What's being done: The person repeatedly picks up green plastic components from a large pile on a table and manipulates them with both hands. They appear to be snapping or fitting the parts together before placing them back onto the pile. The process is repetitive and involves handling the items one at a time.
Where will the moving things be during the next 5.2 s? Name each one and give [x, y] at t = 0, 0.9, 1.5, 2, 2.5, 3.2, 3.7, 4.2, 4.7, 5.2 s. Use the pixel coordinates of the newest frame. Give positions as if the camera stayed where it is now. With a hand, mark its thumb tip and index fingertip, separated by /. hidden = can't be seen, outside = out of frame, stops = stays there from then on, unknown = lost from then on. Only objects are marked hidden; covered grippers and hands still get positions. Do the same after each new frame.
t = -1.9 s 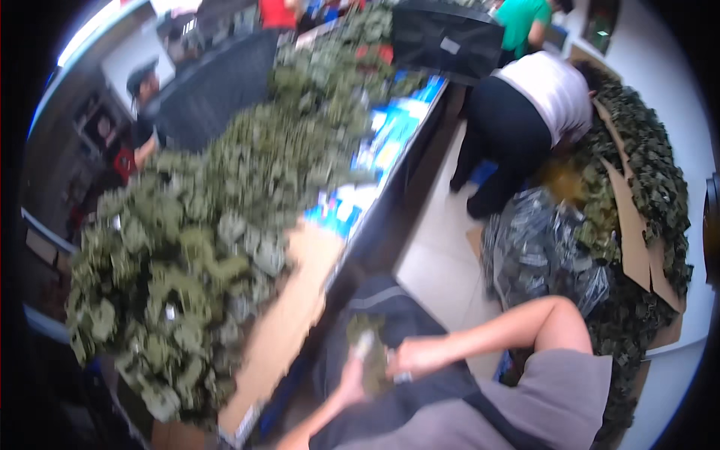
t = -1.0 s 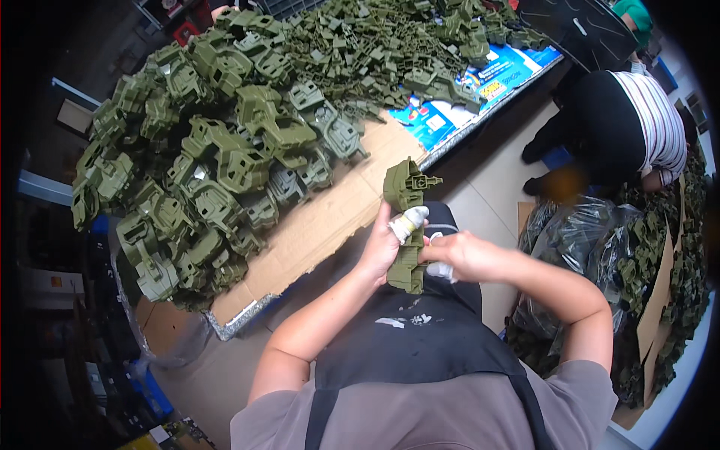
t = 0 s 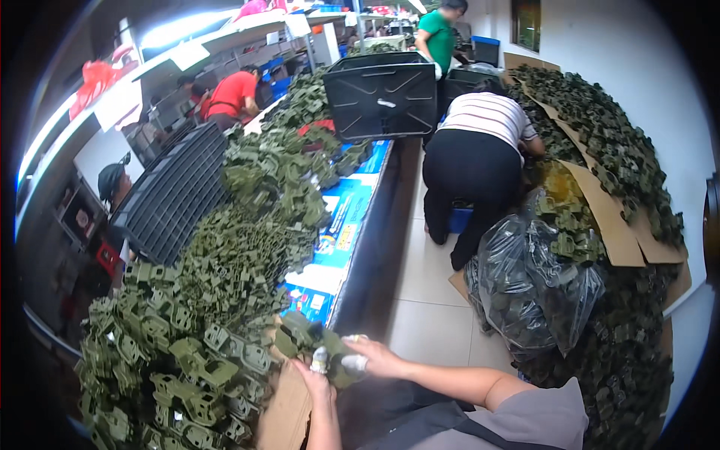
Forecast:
green plastic toy car half shell: [309, 351] [318, 376] [346, 422] [395, 428] [393, 435] [395, 415] [391, 424] [387, 433] [383, 442] [390, 409]
green plastic toy car half shell: [323, 341] [329, 368] [393, 411] hidden hidden hidden hidden hidden hidden [395, 400]
left hand: [313, 352]/[290, 345] [328, 373]/[299, 360] [389, 425]/[388, 386] [396, 432]/[395, 413] [394, 438]/[395, 418] [384, 424]/[375, 390] [399, 417]/[377, 387] [380, 424]/[349, 397] [373, 417]/[335, 393] [366, 432]/[329, 407]
right hand: [346, 363]/[342, 341] [361, 372]/[346, 357] [400, 414]/[384, 394] [408, 428]/[393, 418] [409, 433]/[394, 423] [412, 408]/[391, 398] [387, 439]/[360, 425] [382, 442]/[353, 435] [387, 436]/[359, 427] [379, 404]/[364, 375]

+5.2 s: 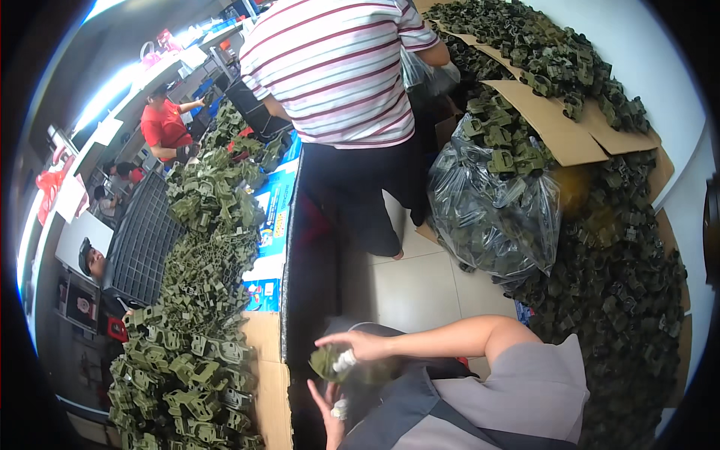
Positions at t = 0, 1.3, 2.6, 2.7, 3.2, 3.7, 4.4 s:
green plastic toy car half shell: [343, 369] [322, 350] [213, 232] hidden hidden hidden hidden
green plastic toy car half shell: [343, 359] [312, 341] [209, 227] hidden hidden hidden hidden
green plastic toy car body shell: [219, 346] [219, 346] [219, 346] [219, 346] [212, 338] [247, 357] [279, 354]
green plastic toy car half shell: hidden hidden hidden hidden hidden [249, 349] [281, 346]
left hand: [344, 397]/[308, 382] [334, 368]/[291, 344] [272, 377]/[252, 368] [268, 378]/[248, 369] [220, 381]/[207, 377] [266, 375]/[241, 364] [310, 376]/[274, 362]
right hand: [338, 367]/[315, 343] [366, 331]/[342, 310] [219, 288]/[207, 284] [248, 348]/[220, 331] [245, 340]/[222, 336] [280, 355]/[263, 341] [315, 365]/[284, 327]

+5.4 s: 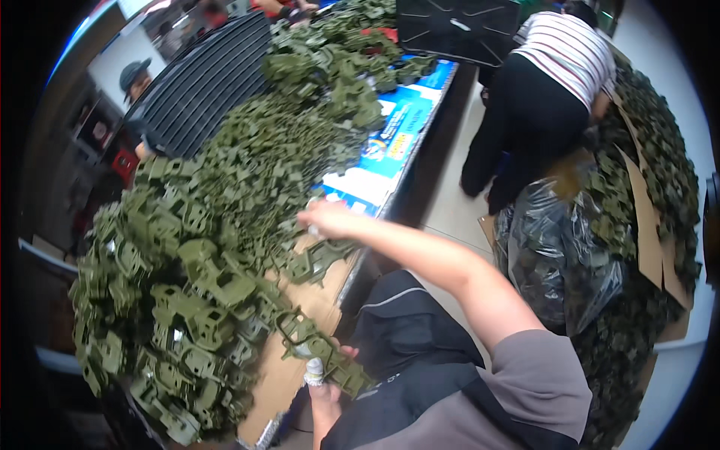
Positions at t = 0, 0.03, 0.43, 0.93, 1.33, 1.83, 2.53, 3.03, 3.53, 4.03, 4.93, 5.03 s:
green plastic toy car body shell: [324, 354] [324, 351] [324, 348] [363, 341] [367, 348] [348, 344] [343, 361] [361, 363] [392, 370] [390, 375] [351, 325] [355, 322]
green plastic toy car half shell: [318, 260] [318, 260] [318, 260] [318, 260] [318, 260] [318, 260] [318, 260] [318, 260] [318, 260] [318, 260] [368, 317] [370, 316]
small green plastic insert: hidden hidden hidden [372, 297] [376, 309] [352, 300] [336, 327] [368, 331] [396, 334] [394, 342] hidden hidden
left hand: [309, 359]/[329, 337] [309, 356]/[328, 336] [307, 345]/[322, 328] [368, 334]/[367, 314] [381, 344]/[371, 312] [357, 337]/[343, 311] [327, 350]/[338, 338] [345, 351]/[363, 342] [381, 353]/[392, 349] [384, 359]/[387, 352] [341, 326]/[322, 306] [349, 323]/[326, 303]
right hand: [318, 232]/[306, 225] [312, 230]/[304, 226] [335, 221]/[310, 216] [405, 307]/[383, 300] [408, 312]/[385, 310] [372, 289]/[356, 285] [309, 193]/[312, 190] [436, 384]/[423, 389] [434, 381]/[418, 384] [431, 387]/[413, 392] [380, 343]/[375, 302] [382, 344]/[378, 305]

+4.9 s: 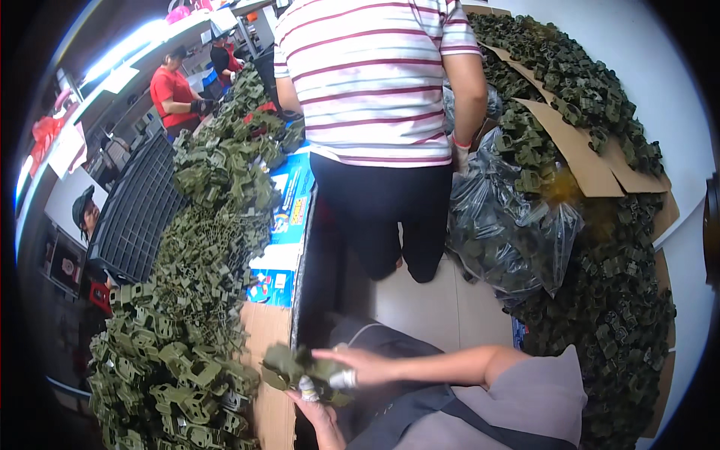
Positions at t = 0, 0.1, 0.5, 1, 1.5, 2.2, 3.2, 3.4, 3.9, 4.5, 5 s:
green plastic toy car body shell: [306, 377] [308, 373] [312, 375] [306, 389] [368, 404] [372, 406] [386, 409] [384, 406] [385, 401] [384, 398] [343, 386]
green plastic toy car half shell: [313, 366] [314, 364] [312, 367] [303, 383] [360, 400] [362, 401] [384, 404] [382, 400] [379, 398] [378, 395] [347, 380]
left hand: [300, 380]/[283, 370] [305, 376]/[284, 366] [319, 375]/[296, 368] [314, 388]/[304, 376] [377, 410]/[361, 373] [372, 424]/[337, 388] [374, 434]/[355, 410] [374, 424]/[354, 401] [376, 422]/[360, 399] [375, 419]/[359, 397] [327, 400]/[306, 384]
right hand: [335, 384]/[314, 352] [338, 384]/[321, 353] [345, 392]/[323, 353] [350, 382]/[334, 364] [400, 387]/[370, 377] [411, 388]/[388, 377] [383, 405]/[349, 413] [377, 408]/[340, 402] [380, 397]/[350, 400] [376, 401]/[347, 400] [335, 374]/[313, 352]

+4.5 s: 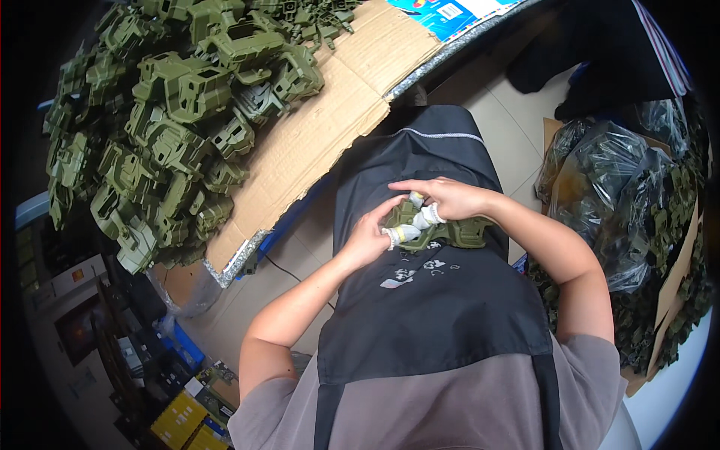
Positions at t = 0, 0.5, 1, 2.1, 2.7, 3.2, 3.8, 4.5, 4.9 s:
green plastic toy car body shell: [435, 226] [427, 182] [445, 226] [478, 142] [450, 165] [529, 11] hidden hidden hidden
green plastic toy car half shell: [438, 219] [441, 179] [456, 224] [481, 128] [457, 151] [537, 10] hidden hidden hidden
green plastic toy car body shell: [236, 39] [236, 39] [236, 39] [236, 39] [236, 39] [236, 39] [236, 39] [221, 39] outside
left hand: [400, 237]/[403, 198] [392, 182]/[371, 141] [422, 221]/[426, 178] [438, 175]/[411, 92] [403, 194]/[376, 122] [368, 152]/[339, 107] [355, 173]/[346, 141] [311, 138]/[301, 105] [272, 102]/[254, 75]
right hand: [423, 221]/[393, 193] [439, 162]/[436, 112] [481, 227]/[450, 184] [521, 174]/[523, 123] [506, 192]/[506, 133] [561, 48]/[553, 35] unknown

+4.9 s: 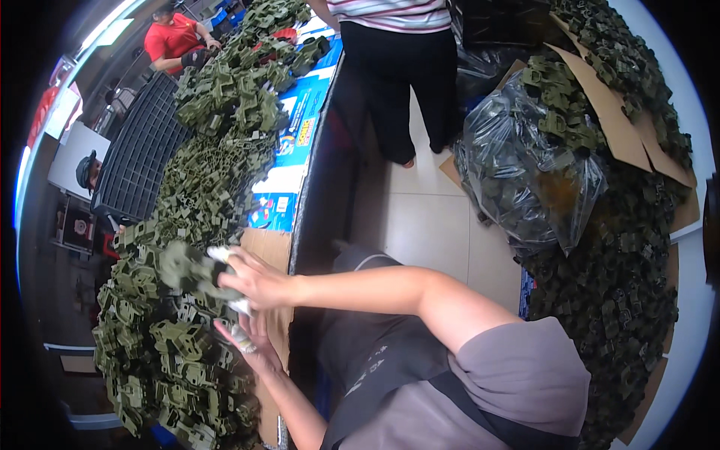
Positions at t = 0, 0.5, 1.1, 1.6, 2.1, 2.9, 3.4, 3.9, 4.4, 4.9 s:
green plastic toy car body shell: [202, 276] [287, 309] [298, 359] [307, 361] [306, 359] [295, 352] [307, 351] [323, 351] [290, 347] [315, 359]
green plastic toy car half shell: [207, 268] [285, 299] [241, 220] [249, 222] stops
small green plastic insert: hidden hidden hidden hidden hidden hidden [301, 314] [319, 315] [273, 309] [293, 333]
left hand: [232, 331]/[218, 318] [327, 334]/[270, 318] [288, 364]/[303, 342] [280, 358]/[289, 344] [286, 355]/[293, 340] [284, 348]/[284, 332] [319, 342]/[296, 314] [341, 343]/[318, 318] [294, 340]/[277, 322] [301, 356]/[313, 338]
right hand: [238, 299]/[224, 282] [339, 316]/[298, 278] [287, 210]/[254, 194] [227, 248]/[222, 247] [224, 238]/[212, 239] [222, 253]/[217, 250] [323, 306]/[305, 310] [340, 301]/[320, 311] [265, 262]/[248, 262] [249, 241]/[232, 238]

